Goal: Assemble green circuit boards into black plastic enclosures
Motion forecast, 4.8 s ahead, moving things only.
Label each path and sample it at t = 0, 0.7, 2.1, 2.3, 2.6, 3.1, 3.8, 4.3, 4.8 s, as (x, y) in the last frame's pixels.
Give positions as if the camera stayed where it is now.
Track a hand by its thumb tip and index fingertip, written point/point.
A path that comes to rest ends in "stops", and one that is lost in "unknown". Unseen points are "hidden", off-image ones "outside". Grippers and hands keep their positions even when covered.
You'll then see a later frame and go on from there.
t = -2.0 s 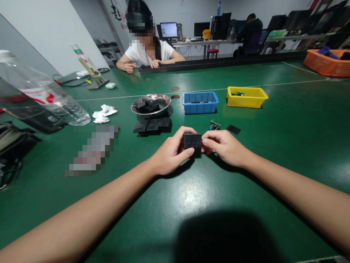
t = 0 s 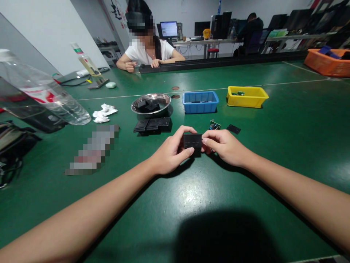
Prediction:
right hand: (202, 142)/(202, 148) (202, 142)/(203, 149) (202, 142)/(203, 150) (202, 142)/(203, 150) (203, 140)/(202, 147) (197, 152)/(195, 136) (197, 154)/(196, 136) (197, 146)/(197, 139) (199, 139)/(204, 149)

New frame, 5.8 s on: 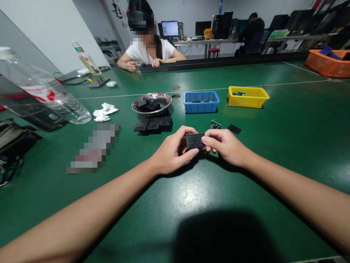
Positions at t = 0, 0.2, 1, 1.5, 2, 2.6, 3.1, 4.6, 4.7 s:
left hand: (199, 151)/(196, 137) (197, 150)/(196, 138) (200, 147)/(197, 133) (200, 146)/(196, 133) (199, 146)/(195, 134) (201, 150)/(197, 138) (197, 147)/(193, 138) (196, 143)/(194, 132) (197, 143)/(194, 132)
right hand: (199, 139)/(205, 149) (199, 139)/(205, 149) (198, 143)/(196, 129) (203, 138)/(198, 128) (203, 138)/(198, 131) (198, 146)/(196, 135) (206, 142)/(199, 129) (199, 144)/(199, 131) (199, 144)/(199, 131)

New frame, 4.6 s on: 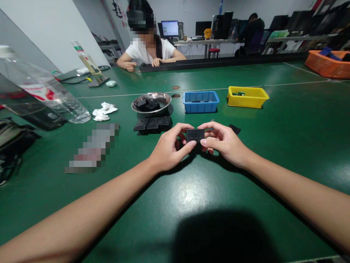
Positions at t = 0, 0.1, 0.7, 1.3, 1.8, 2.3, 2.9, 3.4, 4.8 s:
black plastic enclosure: (195, 137) (195, 137) (194, 137) (195, 137) (195, 137) (196, 137) (195, 137) (195, 137) (188, 139)
left hand: (196, 143)/(194, 132) (196, 143)/(194, 132) (196, 144)/(194, 132) (192, 147)/(193, 131) (196, 146)/(193, 133) (197, 146)/(193, 133) (197, 146)/(193, 134) (197, 146)/(193, 134) (193, 135)/(188, 135)
right hand: (199, 143)/(199, 130) (199, 144)/(199, 131) (198, 143)/(199, 131) (199, 149)/(199, 134) (199, 148)/(199, 134) (199, 148)/(199, 134) (200, 148)/(198, 134) (200, 149)/(199, 134) (214, 130)/(210, 126)

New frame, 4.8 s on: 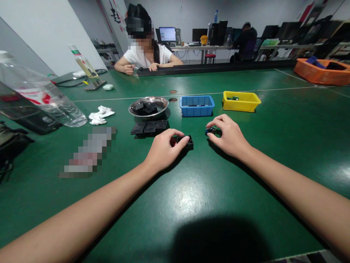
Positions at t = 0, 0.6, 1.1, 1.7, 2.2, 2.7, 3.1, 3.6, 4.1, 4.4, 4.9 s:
black plastic enclosure: (185, 142) (184, 133) stops
green circuit board: (212, 131) (204, 133) (193, 144) (193, 143) (193, 141) (193, 146) (194, 145) (195, 141) stops
left hand: (189, 139)/(184, 138) (180, 140)/(183, 134) (196, 151)/(194, 143) (196, 150)/(193, 143) (194, 148)/(192, 142) (192, 145)/(186, 157) (189, 143)/(187, 158) stops
right hand: (210, 134)/(206, 130) (204, 134)/(204, 129) (197, 146)/(196, 137) (196, 151)/(195, 140) (196, 149)/(194, 139) (195, 143)/(199, 153) (197, 140)/(202, 154) (198, 142)/(202, 154) (200, 144)/(203, 153) stops

